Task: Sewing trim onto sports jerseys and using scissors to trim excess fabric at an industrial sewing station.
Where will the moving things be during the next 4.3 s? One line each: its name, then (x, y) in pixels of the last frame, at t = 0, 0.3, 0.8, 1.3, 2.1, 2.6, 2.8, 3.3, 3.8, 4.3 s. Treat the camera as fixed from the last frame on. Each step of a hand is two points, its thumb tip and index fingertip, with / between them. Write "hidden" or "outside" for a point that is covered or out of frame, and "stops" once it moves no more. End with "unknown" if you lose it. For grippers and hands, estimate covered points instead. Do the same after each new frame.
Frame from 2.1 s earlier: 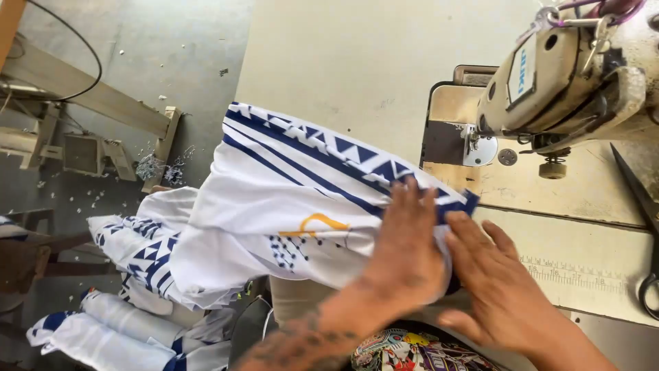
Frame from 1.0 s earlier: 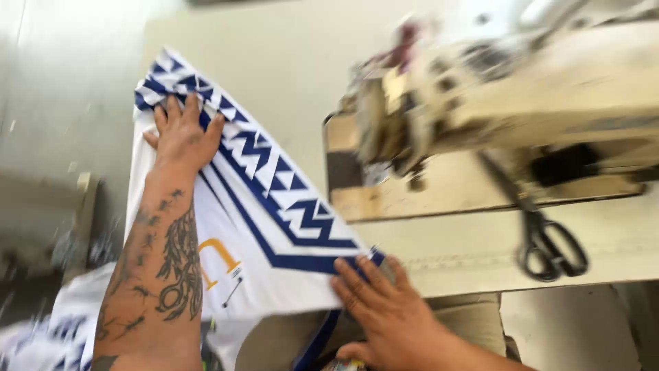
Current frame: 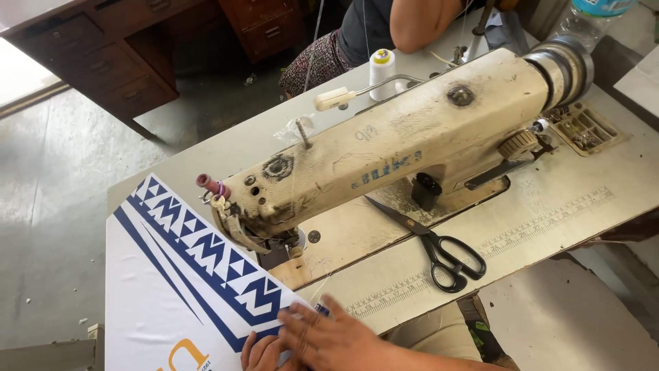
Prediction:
white and navy sports jersey: (180, 294) (185, 301) (175, 313) (169, 317) (152, 327) (167, 334) (165, 331) (165, 330) (170, 326) (158, 334)
black tailor's scissors: (427, 237) (427, 237) (427, 237) (427, 237) (451, 295) outside outside (392, 365) (440, 345) (408, 246)
left hand: (306, 349)/(302, 350) (309, 353)/(304, 350) (306, 359)/(306, 354) (307, 358)/(309, 352) (297, 366)/(299, 350) (293, 364)/(294, 348) (291, 364)/(293, 350) (291, 363)/(294, 350) (333, 344)/(298, 299) (264, 338)/(250, 300)
right hand: outside/(279, 332) (314, 369)/(306, 300) outside/(294, 324) (408, 275)/(399, 260) (472, 329)/(460, 296) outside outside/(404, 365) outside/(384, 359) outside/(428, 340) (357, 305)/(342, 267)

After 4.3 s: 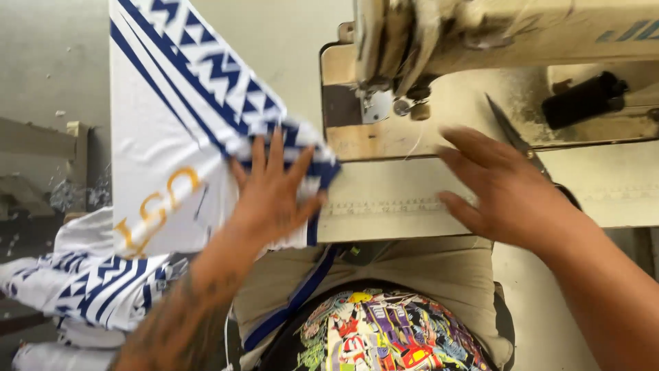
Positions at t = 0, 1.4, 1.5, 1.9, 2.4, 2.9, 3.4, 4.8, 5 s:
white and navy sports jersey: (201, 144) (260, 59) (263, 48) (247, 35) (247, 40) (247, 62) (247, 62) (264, 148) (264, 146)
black tailor's scissors: (530, 155) (538, 168) (538, 168) (538, 168) (538, 168) (538, 168) (545, 207) (323, 281) (325, 281)
left hand: (324, 193)/(311, 147) (267, 200)/(252, 149) (284, 207)/(266, 158) (280, 197)/(249, 146) (287, 204)/(250, 141) (245, 172)/(207, 129) (212, 254)/(222, 261) (284, 254)/(292, 262) (284, 252)/(293, 262)
right hand: (443, 196)/(441, 150) (275, 147)/(292, 103) (292, 145)/(298, 97) (262, 162)/(263, 105) (263, 161)/(265, 102) (321, 176)/(313, 127) (542, 224)/(541, 186) (347, 322)/(335, 283) (349, 322)/(337, 284)

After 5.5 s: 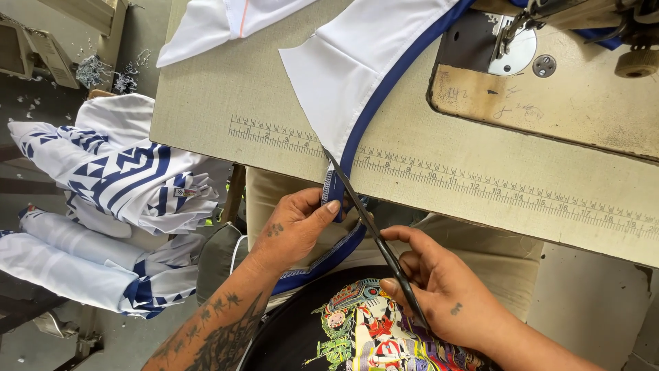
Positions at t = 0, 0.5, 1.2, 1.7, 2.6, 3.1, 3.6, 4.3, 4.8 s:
white and navy sports jersey: (350, 62) (361, 19) outside (258, 71) (320, 143) (327, 127) (366, 153) (410, 195) (416, 131)
black tailor's scissors: (376, 235) (386, 240) outside stops
left hand: (336, 203)/(344, 214) (290, 199)/(289, 181) outside (282, 195)/(337, 107) (261, 86)/(237, 59) (370, 28)/outside (406, 106)/(398, 68) (445, 169)/(453, 123) (417, 217)/(422, 179)
right hand: (382, 282)/(378, 240) (400, 290)/(386, 244) (522, 239)/(519, 197) (391, 17)/outside (507, 218)/(515, 221) (462, 221)/(467, 208) (438, 240)/(444, 230) (447, 266)/(439, 259) (460, 258)/(453, 240)

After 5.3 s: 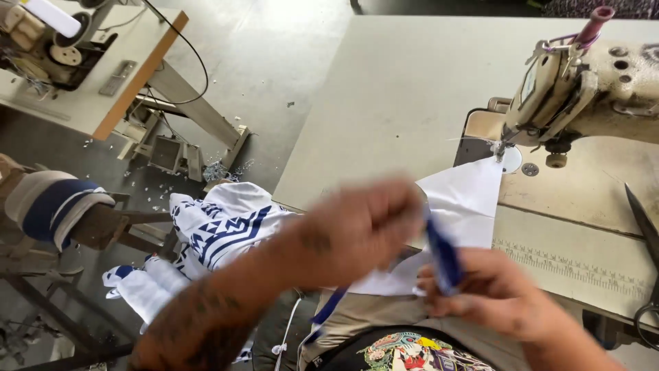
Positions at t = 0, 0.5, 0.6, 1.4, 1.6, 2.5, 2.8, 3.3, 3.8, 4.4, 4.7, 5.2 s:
white and navy sports jersey: (453, 211) (453, 211) (453, 211) (453, 211) (453, 211) (431, 238) (435, 236) (434, 244) (435, 240) (438, 233) stops
long blue trim strip: (443, 258) outside outside (507, 212) (480, 225) (461, 239) (464, 237) (466, 234) stops
left hand: (421, 217)/(412, 235) (607, 337)/(608, 291) outside (523, 210)/(490, 218) (492, 187)/(482, 200) (482, 179)/(482, 180) (490, 174)/(488, 177) (475, 195)/(480, 187) (483, 183)/(485, 169) (486, 170)/(489, 152) (483, 166)/(494, 147) (481, 166)/(496, 146)
right hand: (448, 312)/(426, 282) outside outside/(598, 349) (494, 279)/(478, 262) (472, 269)/(454, 259) (460, 288)/(445, 263) (487, 235)/(492, 217) (483, 219)/(494, 192) (484, 217)/(491, 187) (489, 213)/(494, 186) stops

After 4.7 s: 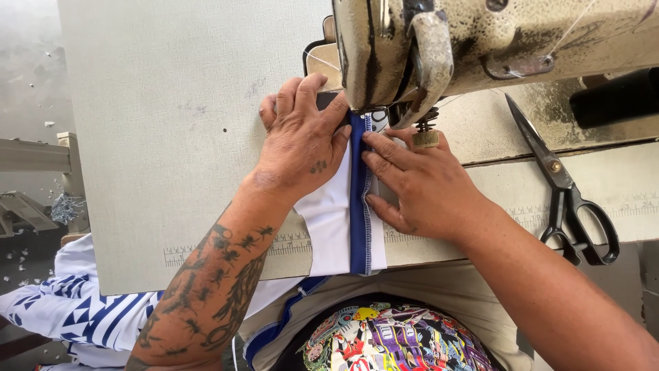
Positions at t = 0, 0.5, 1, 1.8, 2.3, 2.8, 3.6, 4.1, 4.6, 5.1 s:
white and navy sports jersey: (329, 222) (329, 220) (329, 219) (328, 221) (313, 215) (313, 215) (332, 162) (319, 162) (320, 162) (324, 224)
black tailor's scissors: (560, 177) (560, 177) (560, 177) (560, 177) (507, 166) (480, 141) (530, 131) stops
long blue trim strip: (360, 216) (360, 215) (358, 220) (358, 227) (346, 224) (346, 224) (408, 233) (357, 198) stops
left hand: (344, 131)/(347, 100) (342, 133)/(350, 96) (343, 129)/(348, 96) (335, 154)/(361, 138) (309, 46)/(296, 39) (222, 44)/(192, 29) (359, 227)/(339, 172) (345, 244)/(332, 165) (346, 247)/(335, 166) (351, 186)/(349, 135)
right hand: (370, 196)/(366, 156) (370, 195)/(366, 156) (368, 197)/(366, 154) (369, 195)/(369, 147) (531, 226)/(525, 176) (475, 166)/(474, 122) (399, 209)/(393, 161) (338, 284)/(334, 241) (343, 280)/(340, 241) (374, 280)/(348, 246)

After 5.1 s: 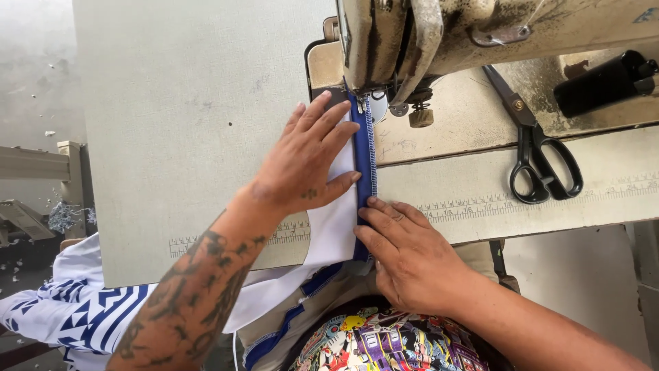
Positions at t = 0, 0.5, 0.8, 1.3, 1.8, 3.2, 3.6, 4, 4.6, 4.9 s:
white and navy sports jersey: (332, 216) (327, 205) (327, 200) (328, 188) (249, 194) (268, 205) (265, 198) (276, 214) (288, 191) (285, 191)
long blue trim strip: (366, 191) (362, 195) (367, 199) (366, 181) (365, 216) (366, 186) (365, 182) (365, 174) (361, 210) (357, 201)
left hand: (359, 174)/(356, 126) (356, 140)/(349, 86) (351, 103)/(343, 59) (242, 312)/(233, 297) (342, 235)/(350, 211) (381, 281)/(374, 209) (356, 258)/(354, 237) (365, 185)/(357, 132) (358, 115)/(347, 43) (358, 286)/(338, 282)
right hand: (383, 263)/(357, 230) (374, 221)/(360, 195) (376, 173)/(363, 159) (375, 231)/(364, 215) (392, 237)/(385, 226) (381, 269)/(362, 222) (381, 265)/(363, 228) (384, 258)/(367, 225) (376, 157)/(363, 146) (412, 159)/(391, 137)

